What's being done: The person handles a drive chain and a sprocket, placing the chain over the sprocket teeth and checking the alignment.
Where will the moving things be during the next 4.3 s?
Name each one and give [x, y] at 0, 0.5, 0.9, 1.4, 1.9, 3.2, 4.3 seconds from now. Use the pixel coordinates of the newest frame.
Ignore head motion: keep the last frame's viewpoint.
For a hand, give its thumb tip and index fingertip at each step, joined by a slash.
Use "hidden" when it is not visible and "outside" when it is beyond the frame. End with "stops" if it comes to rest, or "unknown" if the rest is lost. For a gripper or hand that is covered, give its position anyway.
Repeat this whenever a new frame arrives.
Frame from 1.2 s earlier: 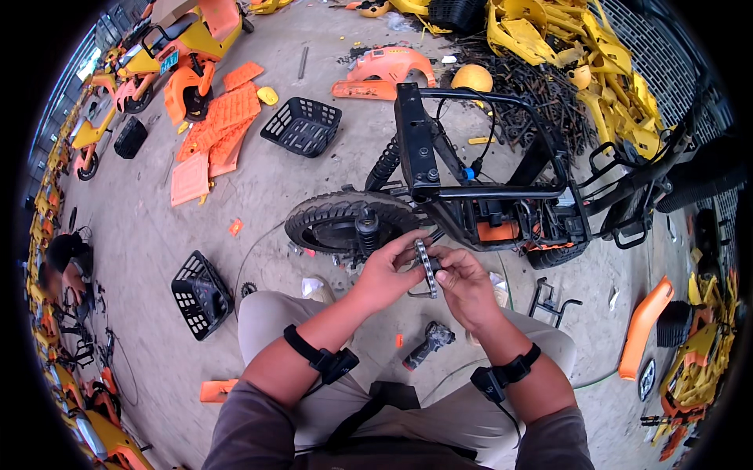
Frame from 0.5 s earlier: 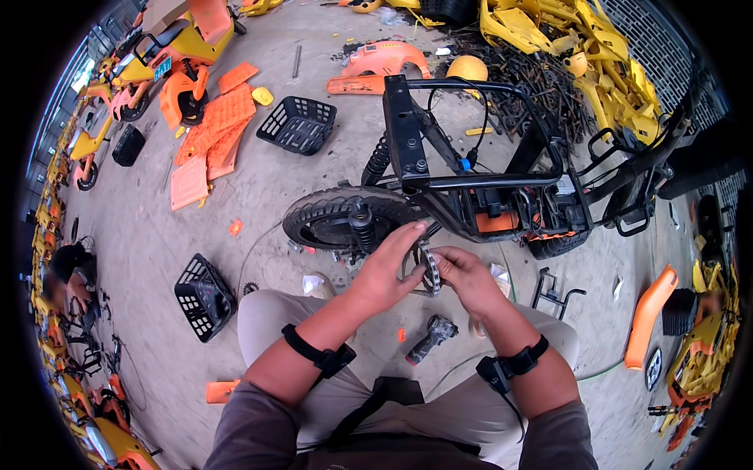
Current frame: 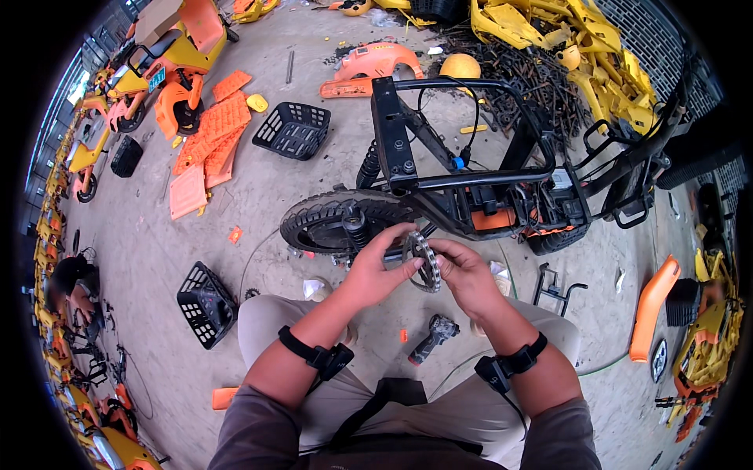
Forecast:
left hand: [419, 265]/[412, 226] [416, 261]/[409, 220] [413, 258]/[410, 221] [409, 250]/[415, 233] [389, 242]/[389, 234] [404, 262]/[404, 242] [413, 279]/[396, 244]
right hand: [434, 258]/[424, 244] [432, 264]/[425, 241] [430, 267]/[423, 242] [435, 263]/[426, 249] [425, 270]/[420, 245] [418, 280]/[419, 249] [427, 254]/[419, 267]

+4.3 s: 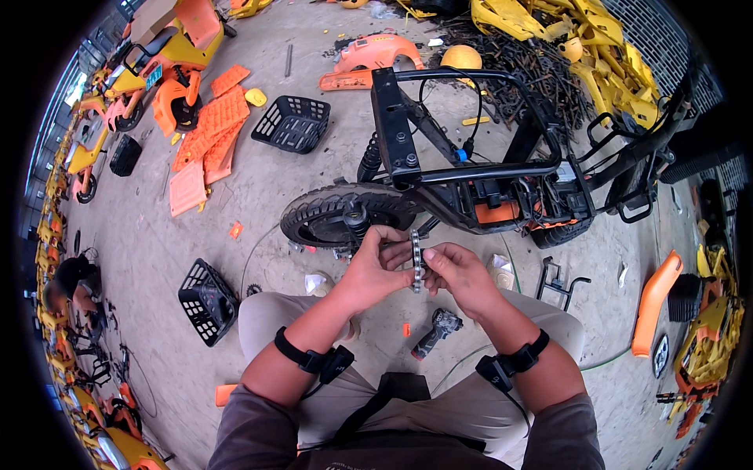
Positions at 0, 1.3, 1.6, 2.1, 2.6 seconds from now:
left hand: [416, 275]/[399, 239] [406, 253]/[405, 243] [407, 259]/[406, 252] [408, 262]/[398, 241] [411, 268]/[406, 234]
right hand: [431, 249]/[422, 262] [422, 272]/[418, 248] [420, 272]/[417, 247] [420, 262]/[415, 255] [427, 262]/[422, 249]

